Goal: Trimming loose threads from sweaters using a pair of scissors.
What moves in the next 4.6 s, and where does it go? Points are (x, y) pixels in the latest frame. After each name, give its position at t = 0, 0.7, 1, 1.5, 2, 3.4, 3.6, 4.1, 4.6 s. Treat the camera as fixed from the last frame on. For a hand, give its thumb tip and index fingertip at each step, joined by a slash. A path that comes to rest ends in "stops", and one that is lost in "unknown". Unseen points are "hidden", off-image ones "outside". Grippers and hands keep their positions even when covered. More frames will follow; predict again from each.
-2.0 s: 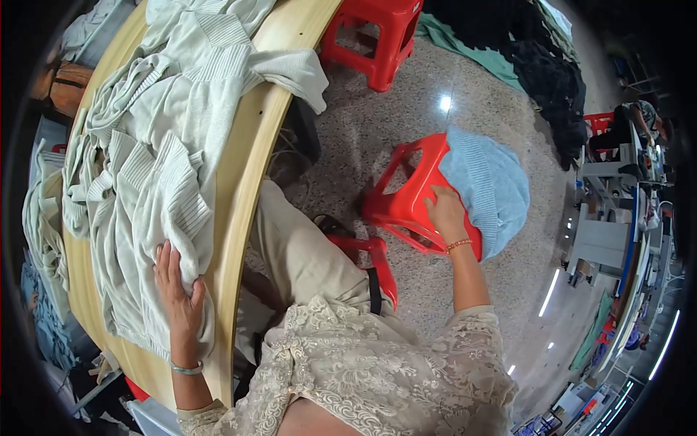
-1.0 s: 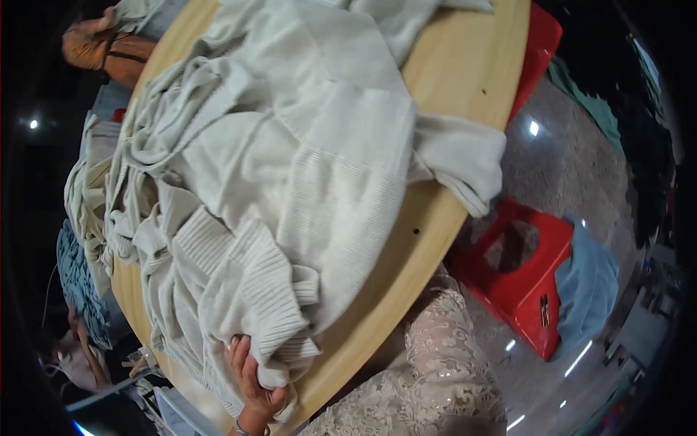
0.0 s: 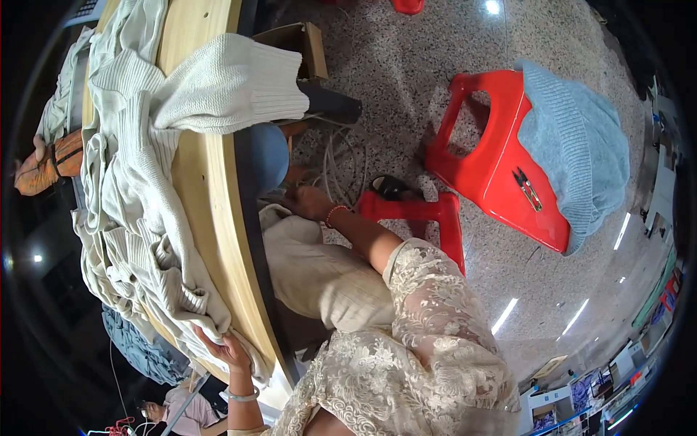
clear plastic air hose: (310, 183) (346, 156) (350, 192) (409, 244) (364, 188) hidden hidden (380, 228) (377, 193)
left hand: (219, 330)/(193, 322) (223, 333)/(198, 322) (228, 329)/(202, 317) (348, 322)/(287, 303) (321, 249)/(300, 231) (415, 350)/(415, 339) (368, 360)/(322, 360) (345, 333)/(337, 321) (326, 348)/(319, 331)
right hand: (281, 201)/(290, 202) (380, 174)/(376, 180) (390, 207)/(390, 200) (457, 338)/(450, 322) (393, 321)/(410, 299) (349, 312)/(358, 312) (339, 347)/(337, 333) outside/(449, 361) (428, 268)/(418, 213)

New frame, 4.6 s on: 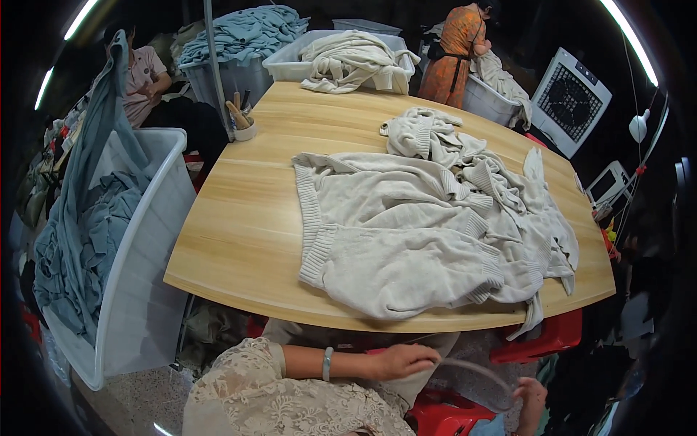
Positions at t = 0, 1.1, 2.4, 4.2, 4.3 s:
red air blow gun with metal nozzle: hidden (377, 381) (401, 288) (409, 281) (406, 280)
clear plastic air hose: (476, 368) outside hidden hidden hidden
left hand: (428, 367)/(435, 360) (406, 422)/(411, 417) (330, 268)/(332, 238) (376, 285)/(383, 258) (375, 285)/(383, 258)
right hand: (522, 385)/(517, 380) (396, 396)/(382, 374) (402, 303)/(405, 290) (418, 294)/(428, 289) (413, 293)/(423, 288)

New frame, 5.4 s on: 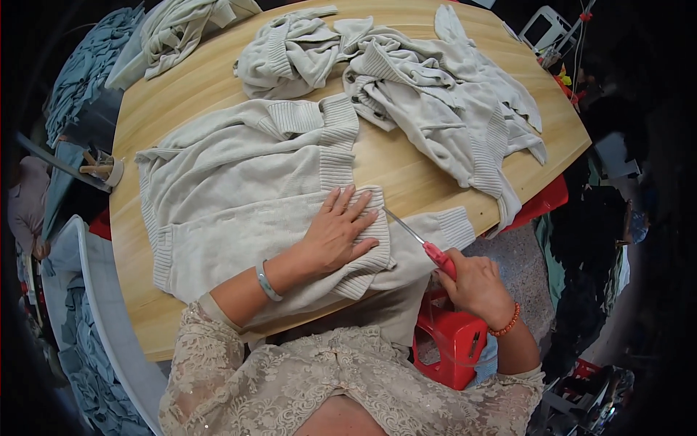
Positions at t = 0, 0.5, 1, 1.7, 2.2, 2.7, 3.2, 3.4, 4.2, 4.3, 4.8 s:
red air blow gun with metal nozzle: (437, 256) (436, 261) (385, 246) (296, 125) (181, 117) (334, 24) (421, 218) (355, 248) (300, 274) (311, 275) (307, 296)
cream buttoned cardigan: (261, 202) (261, 202) (261, 202) (270, 212) (255, 216) (259, 204) (279, 214) stops
left hand: (375, 243)/(373, 214) (376, 245)/(377, 220) (377, 247)/(382, 219) (167, 164)/(169, 150) (163, 162)/(154, 143) (117, 173)/(119, 155) (200, 282)/(195, 266) (198, 280)/(190, 269) (231, 278)/(222, 257) (234, 274)/(225, 258) (231, 282)/(219, 272)
right hand: (439, 275)/(448, 263) (438, 278)/(449, 267) (390, 263)/(401, 246) (309, 143)/(318, 138) (203, 144)/(201, 129) (362, 46)/(358, 37) (433, 228)/(441, 219) (372, 255)/(360, 237) (312, 291)/(302, 269) (324, 290)/(313, 267) (316, 312)/(312, 289)

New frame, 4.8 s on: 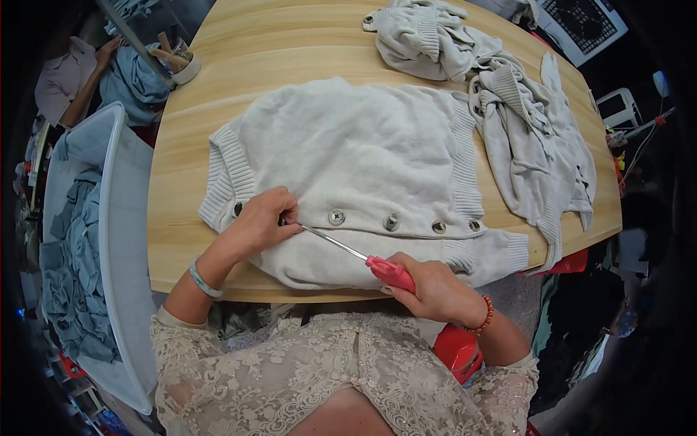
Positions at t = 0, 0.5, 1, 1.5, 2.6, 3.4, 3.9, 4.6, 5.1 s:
red air blow gun with metal nozzle: (387, 271) (431, 283) (460, 290) (473, 291) (502, 293) (520, 260) (509, 230) (461, 166) (618, 112)
clear plastic air hose: hidden hidden (478, 367) (477, 374) (472, 387) (479, 349) (482, 324) (494, 292) hidden
cream buttoned cardigan: (427, 40) (427, 40) (427, 40) (427, 40) (427, 40) (407, 17) (369, 52) (410, 121) (482, 65)
left hand: (296, 231)/(287, 217) (337, 226)/(335, 210) (386, 232)/(388, 216) (406, 230)/(416, 216) (455, 237)/(459, 226) outside (318, 47)/(313, 43) (427, 253)/(449, 228) outside
right hand: (392, 291)/(393, 266) (429, 303)/(433, 278) (456, 303)/(461, 283) (465, 306)/(470, 286) (495, 305)/(496, 297) (514, 264)/(519, 252) (503, 240)/(511, 244) (454, 207)/(448, 200) (594, 120)/(590, 118)

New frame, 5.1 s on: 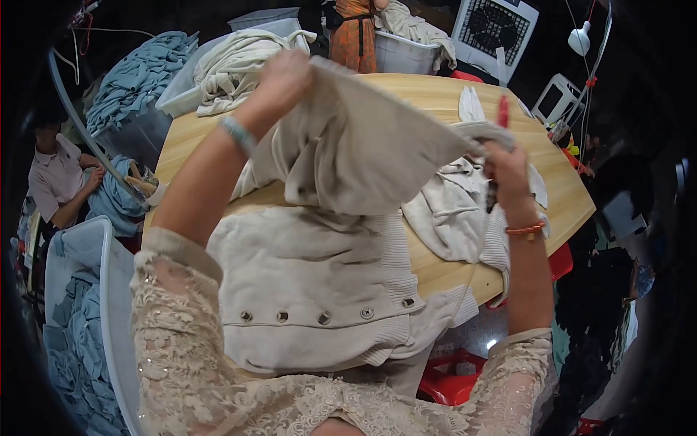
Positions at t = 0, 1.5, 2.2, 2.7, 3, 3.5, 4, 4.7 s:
red air blow gun with metal nozzle: (503, 114) (422, 312) (520, 238) (644, 221) (448, 252) (475, 305) (412, 315) (422, 326)
cream buttoned cardigan: (359, 147) (322, 248) (332, 228) (297, 282) (313, 280) (317, 269) stops
left hand: (301, 72)/(298, 67) (252, 281)/(261, 258) (167, 190)/(173, 173) (89, 272)/(83, 257) (191, 293)/(190, 286) (400, 309)/(406, 284) (400, 307)/(409, 284) (406, 306)/(411, 283)
right hand: (481, 139)/(477, 139) (419, 332)/(424, 316) (506, 252)/(508, 235) (613, 235)/(613, 223) (454, 266)/(465, 263) (476, 311)/(480, 298) (413, 331)/(421, 313) (425, 340)/(422, 320)

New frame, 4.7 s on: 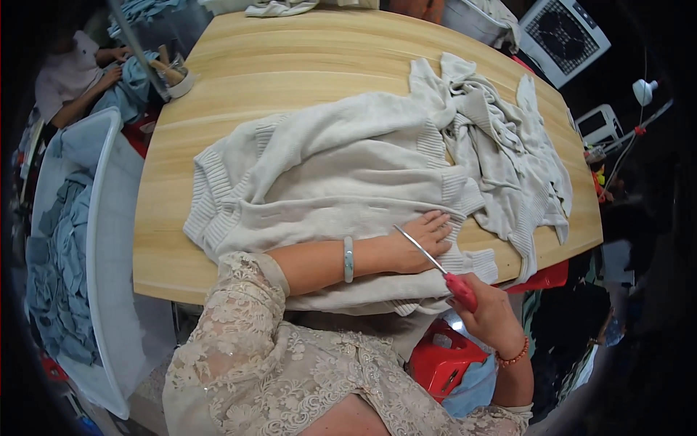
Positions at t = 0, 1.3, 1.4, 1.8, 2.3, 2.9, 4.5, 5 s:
red air blow gun with metal nozzle: (458, 289) (423, 288) (416, 283) (437, 213) (461, 141) (410, 116) (522, 179) (449, 251)
cream buttoned cardigan: (343, 196) (343, 196) (343, 196) (341, 208) (372, 200) (371, 228) (358, 186) (345, 210)
left hand: (436, 264)/(447, 243) (296, 214)/(303, 186) (286, 207)/(297, 189) (286, 124)/(278, 125) (349, 242)/(361, 234) (353, 248)/(352, 211) (216, 196)/(224, 181) (244, 241)/(244, 225)
right hand: (457, 304)/(460, 283) (422, 305)/(426, 284) (414, 300)/(416, 280) (424, 226)/(436, 230) (446, 161)/(446, 171) (416, 152)/(426, 138) (515, 206)/(525, 176) (451, 263)/(455, 245)

